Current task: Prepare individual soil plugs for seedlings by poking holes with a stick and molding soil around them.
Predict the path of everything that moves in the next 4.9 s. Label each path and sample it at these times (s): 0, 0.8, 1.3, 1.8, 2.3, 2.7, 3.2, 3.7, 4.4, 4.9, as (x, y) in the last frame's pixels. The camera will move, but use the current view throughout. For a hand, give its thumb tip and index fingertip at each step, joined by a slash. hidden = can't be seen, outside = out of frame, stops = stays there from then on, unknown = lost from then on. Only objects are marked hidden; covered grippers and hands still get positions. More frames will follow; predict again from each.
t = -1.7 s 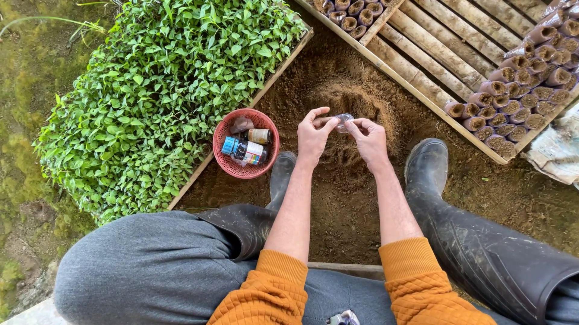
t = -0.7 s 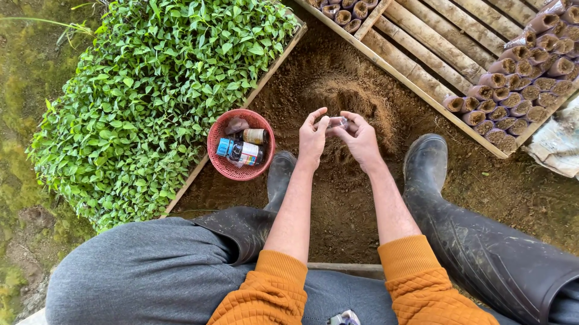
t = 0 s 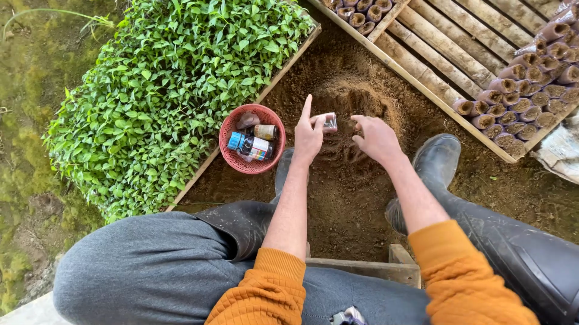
small clear plastic seedling bag: (327, 123) (341, 146) (330, 141) (340, 143) (330, 144) (337, 145) (326, 144) (334, 139) (340, 143) (325, 139)
left hand: (324, 117)/(310, 95) (354, 168)/(351, 159) (347, 161)/(338, 151) (354, 159)/(352, 150) (343, 165)/(339, 160) (349, 161)/(347, 163) (339, 162)/(336, 160) (348, 157)/(345, 155) (352, 155)/(353, 160) (337, 154)/(331, 155)
right hand: (355, 139)/(351, 118) (351, 136)/(349, 129) (353, 158)/(343, 144) (348, 145)/(344, 134) (358, 150)/(359, 143) (352, 141)/(349, 123) (353, 143)/(344, 142) (364, 154)/(371, 145) (356, 142)/(354, 125) (354, 147)/(346, 147)

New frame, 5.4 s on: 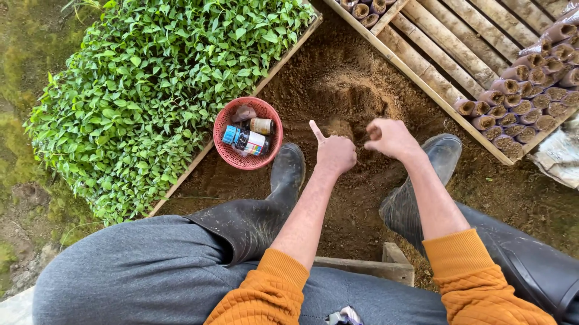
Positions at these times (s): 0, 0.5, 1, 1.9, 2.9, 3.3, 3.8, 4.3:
small clear plastic seedling bag: (338, 137) (331, 139) (326, 132) (341, 136) (336, 139) (318, 127) (341, 136) (328, 136)
left hand: (351, 154)/(350, 157) (345, 158)/(340, 155) (339, 148)/(335, 152) (350, 159)/(347, 154) (350, 155)/(346, 150) (332, 144)/(324, 146) (354, 149)/(350, 148) (338, 153)/(336, 152)
right hand: (364, 149)/(366, 133) (350, 139)/(352, 136) (343, 141)/(339, 126) (360, 153)/(354, 129) (352, 141)/(340, 141) (334, 157)/(331, 147) (354, 138)/(349, 122) (352, 148)/(348, 146)

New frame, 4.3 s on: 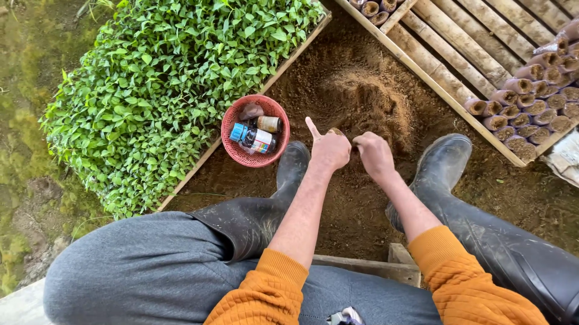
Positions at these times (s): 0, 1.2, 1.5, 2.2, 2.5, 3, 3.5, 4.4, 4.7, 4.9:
small clear plastic seedling bag: (334, 134) (345, 135) (334, 133) (327, 133) (337, 133) (343, 130) (317, 122) (344, 132) stops
left hand: (344, 151)/(341, 150) (337, 124)/(341, 132) (328, 118)/(342, 122) (322, 119)/(333, 123) (334, 120)/(343, 128) (342, 118)/(348, 128) (314, 110)/(324, 115) (344, 122)/(349, 131) (348, 117)/(360, 121) (348, 119)/(359, 123)
right hand: (358, 146)/(353, 144) (352, 138)/(351, 137) (346, 133)/(345, 128) (358, 146)/(349, 142) (338, 132)/(334, 127) (346, 139)/(347, 136) (342, 137)/(341, 122) (339, 133)/(340, 119) (344, 144)/(346, 124) (340, 147)/(341, 126)

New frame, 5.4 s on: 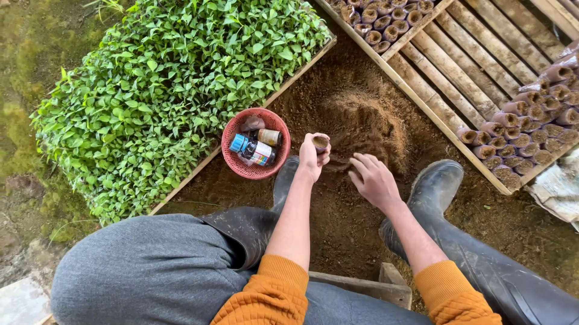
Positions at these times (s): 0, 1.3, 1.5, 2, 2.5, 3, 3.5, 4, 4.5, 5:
small clear plastic seedling bag: (320, 144) (347, 153) (348, 151) (341, 152) (328, 147) (338, 147) (341, 152) stops
left hand: (317, 134)/(329, 138) (348, 138)/(357, 144) (346, 140)/(353, 146) (339, 141)/(351, 145) (327, 136)/(336, 143) (336, 136)/(343, 145) (341, 140)/(350, 146) (341, 139)/(351, 147) (339, 141)/(346, 147) (338, 142)/(351, 148)
right hand: (349, 172)/(350, 159) (341, 166)/(346, 145) (347, 164)/(348, 145) (342, 165)/(341, 146) (353, 171)/(348, 170) (341, 151)/(342, 139) (338, 164)/(338, 145) (342, 162)/(337, 148) (342, 163)/(341, 144) (345, 161)/(338, 148)

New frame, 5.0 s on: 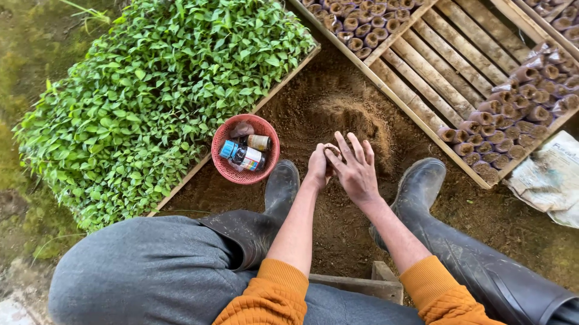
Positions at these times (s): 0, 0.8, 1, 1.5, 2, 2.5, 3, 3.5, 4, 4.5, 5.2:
small clear plastic seedling bag: (329, 157) (335, 159) (335, 160) (432, 109) hidden hidden hidden hidden hidden hidden hidden
left hand: (328, 146)/(340, 151) (326, 143)/(340, 153) (325, 142)/(345, 144) (373, 171)/(345, 143) (364, 197)/(344, 155) (365, 197)/(344, 154) (366, 197)/(344, 154) (364, 198)/(344, 155) (367, 195)/(343, 157) (321, 135)/(344, 144) (240, 129)/(246, 133)
right hand: (334, 164)/(327, 151) (333, 170)/(331, 145) (334, 169)/(333, 152) (421, 117)/(423, 108) (444, 128)/(451, 117) (447, 128)/(451, 126) (450, 129)/(458, 127) (480, 119)/(475, 122) (470, 140)/(467, 129) (346, 168)/(336, 148) (305, 165)/(304, 156)

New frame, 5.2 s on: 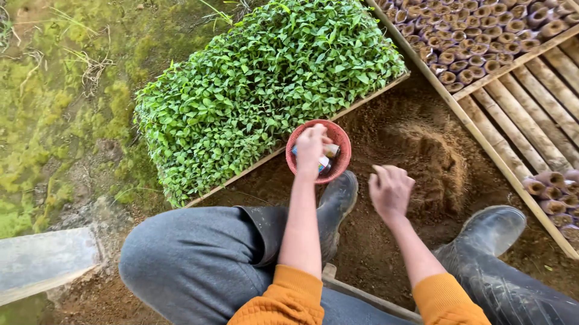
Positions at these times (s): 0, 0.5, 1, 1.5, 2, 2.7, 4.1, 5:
small clear plastic seedling bag: hidden hidden (303, 147) (300, 157) (385, 140) (442, 153) (443, 154) (448, 155)
dark bottle with blue cap: (320, 162) (303, 150) (321, 153) (310, 152) stops
left hand: (326, 127)/(328, 133) (283, 145)/(285, 145) (309, 160)/(309, 158) (302, 160)/(301, 151) (382, 152)/(384, 129) (432, 139)/(430, 126) (433, 137)/(435, 131) (441, 157)/(430, 124)
right hand: (372, 177)/(374, 168) (302, 163)/(304, 131) (318, 164)/(323, 130) (318, 153)/(319, 128) (385, 143)/(385, 140) (448, 158)/(451, 159) (453, 154)/(451, 156) (460, 156)/(458, 157)

